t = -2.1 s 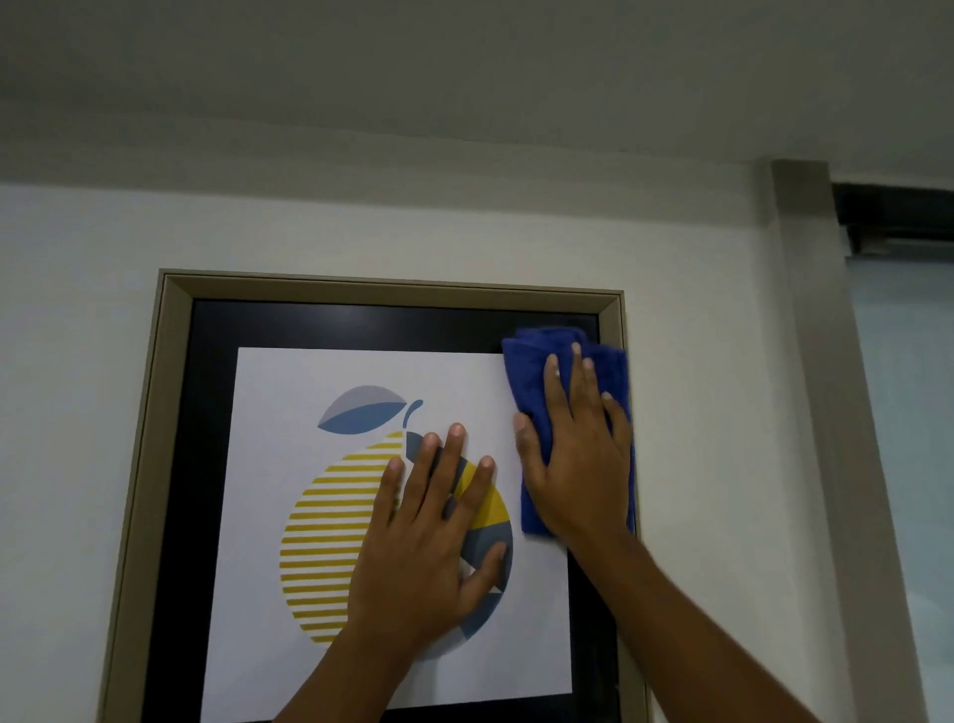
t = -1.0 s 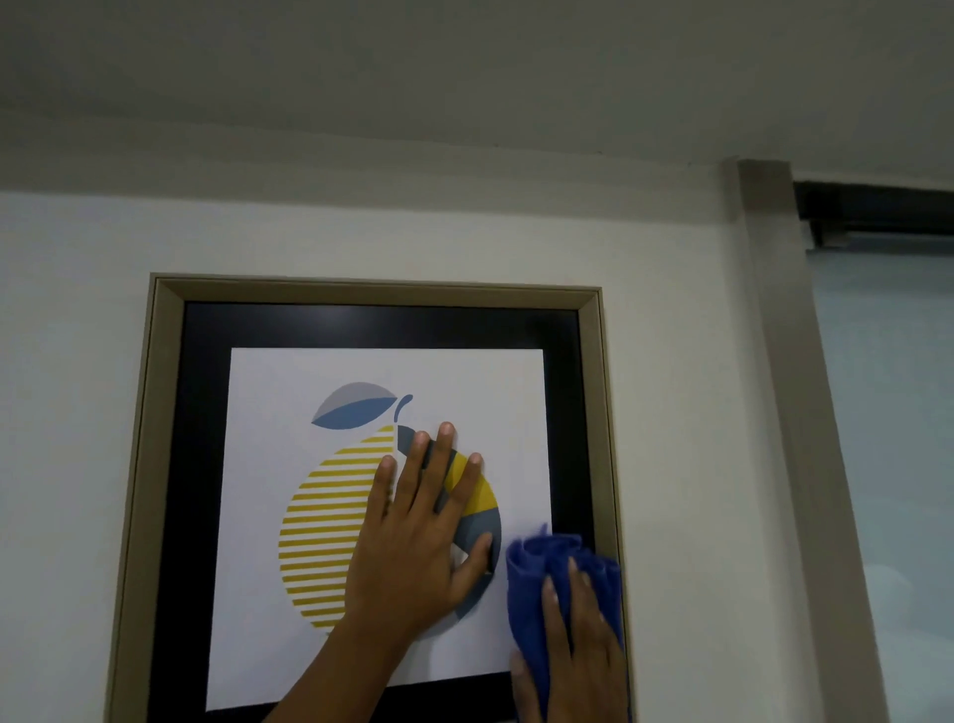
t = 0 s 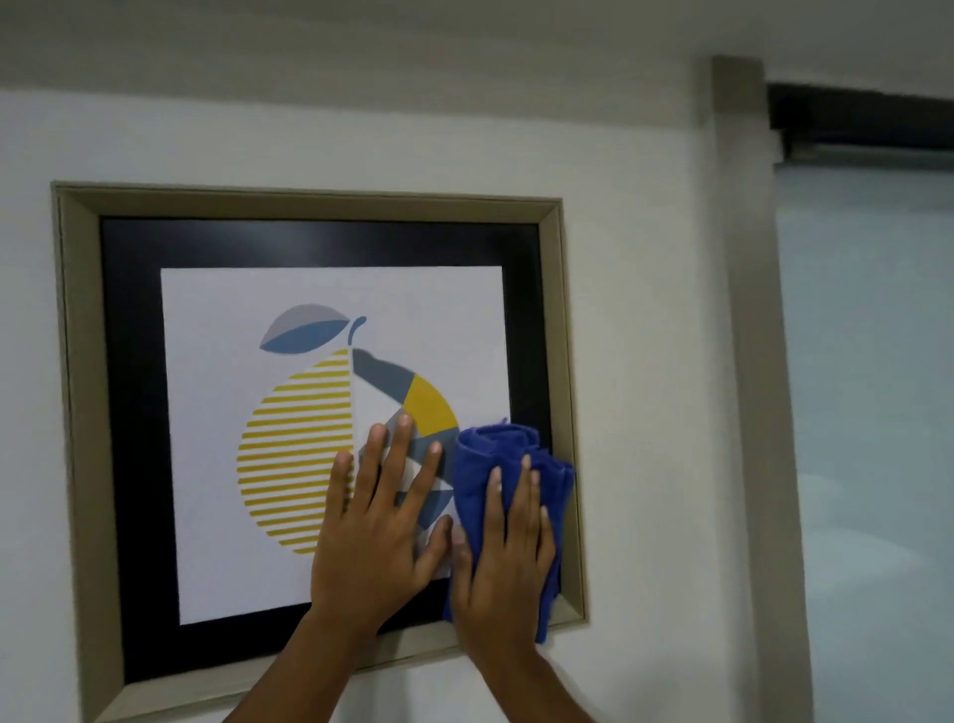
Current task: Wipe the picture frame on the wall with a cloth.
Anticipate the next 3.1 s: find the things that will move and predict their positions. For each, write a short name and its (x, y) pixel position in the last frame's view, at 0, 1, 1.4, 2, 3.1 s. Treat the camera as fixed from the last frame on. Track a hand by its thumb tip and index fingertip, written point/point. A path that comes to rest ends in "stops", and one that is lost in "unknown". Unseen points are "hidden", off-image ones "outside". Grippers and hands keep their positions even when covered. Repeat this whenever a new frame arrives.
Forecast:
blue cloth: (510, 514) (534, 453) (528, 410) (540, 541) (666, 623)
left hand: (444, 512)/(427, 438) (441, 515)/(428, 440) (440, 517)/(427, 441) (443, 514)/(429, 441) (678, 698)/(637, 593)
right hand: (460, 518)/(501, 468) (507, 469)/(537, 413) (503, 414)/(533, 368) (510, 559)/(542, 502) (685, 674)/(674, 619)

